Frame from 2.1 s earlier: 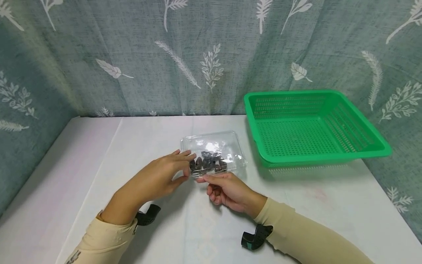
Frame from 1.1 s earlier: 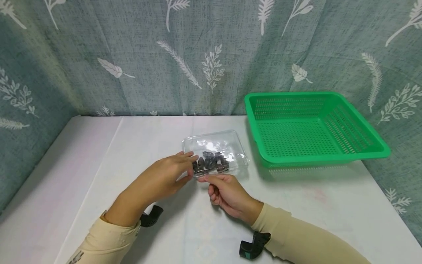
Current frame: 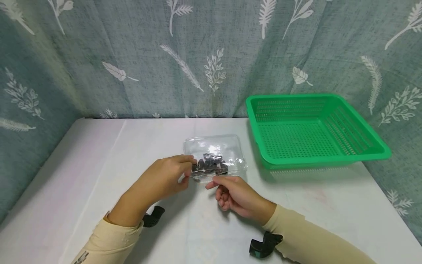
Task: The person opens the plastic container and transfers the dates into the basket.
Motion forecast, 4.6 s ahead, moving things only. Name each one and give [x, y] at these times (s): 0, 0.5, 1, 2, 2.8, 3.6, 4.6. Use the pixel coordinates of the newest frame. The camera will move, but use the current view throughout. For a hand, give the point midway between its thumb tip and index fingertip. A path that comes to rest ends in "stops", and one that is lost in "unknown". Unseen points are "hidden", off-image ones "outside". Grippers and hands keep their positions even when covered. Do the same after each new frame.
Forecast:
clear plastic clamshell container: [214, 158] [212, 156] [212, 156] [212, 157] [212, 161] [213, 161] [206, 162]
left hand: [180, 177] [195, 166] [215, 161] [229, 163] [189, 124] [186, 142] [181, 154]
right hand: [205, 183] [239, 170] [240, 166] [235, 175] [233, 183] [238, 188] [218, 178]

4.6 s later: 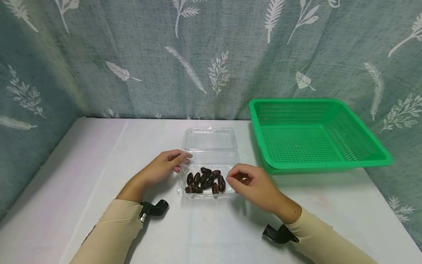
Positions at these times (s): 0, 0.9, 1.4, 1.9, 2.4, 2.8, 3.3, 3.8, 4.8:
dark brown date: [215, 175] [215, 175] [215, 175] [214, 175] [214, 174] [212, 170] [211, 165] [236, 143] [270, 133]
right hand: [222, 181] [205, 169] [207, 171] [207, 175] [207, 174] [205, 171] [205, 166] [229, 144] [262, 133]

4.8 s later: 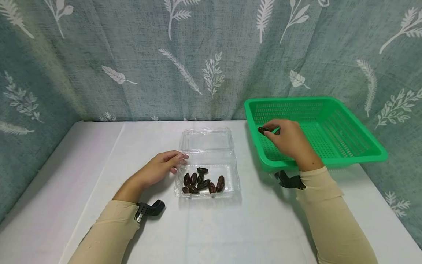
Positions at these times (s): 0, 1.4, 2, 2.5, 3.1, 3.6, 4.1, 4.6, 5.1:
dark brown date: [264, 131] [267, 150] stops
right hand: [257, 132] [256, 148] [257, 141] [248, 126] [220, 145] [210, 157] [200, 172] [195, 178] [198, 182]

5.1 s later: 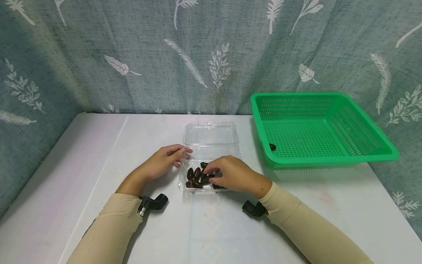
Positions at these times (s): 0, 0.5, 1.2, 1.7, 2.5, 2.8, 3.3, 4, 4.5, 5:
dark brown date: [208, 179] [208, 179] [208, 173] [218, 150] [254, 121] [260, 119] [266, 122] [273, 139] [274, 146] [274, 148]
right hand: [202, 177] [203, 179] [202, 173] [214, 151] [250, 122] [257, 120] [262, 123] [267, 138] [265, 144] [263, 146]

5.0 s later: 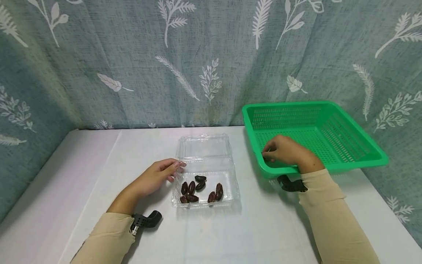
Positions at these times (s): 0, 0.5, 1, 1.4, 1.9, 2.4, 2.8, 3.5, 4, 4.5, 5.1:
right hand: [256, 155] [255, 133] [220, 147] [192, 174] [192, 184] [194, 189] [194, 184] [196, 189] stops

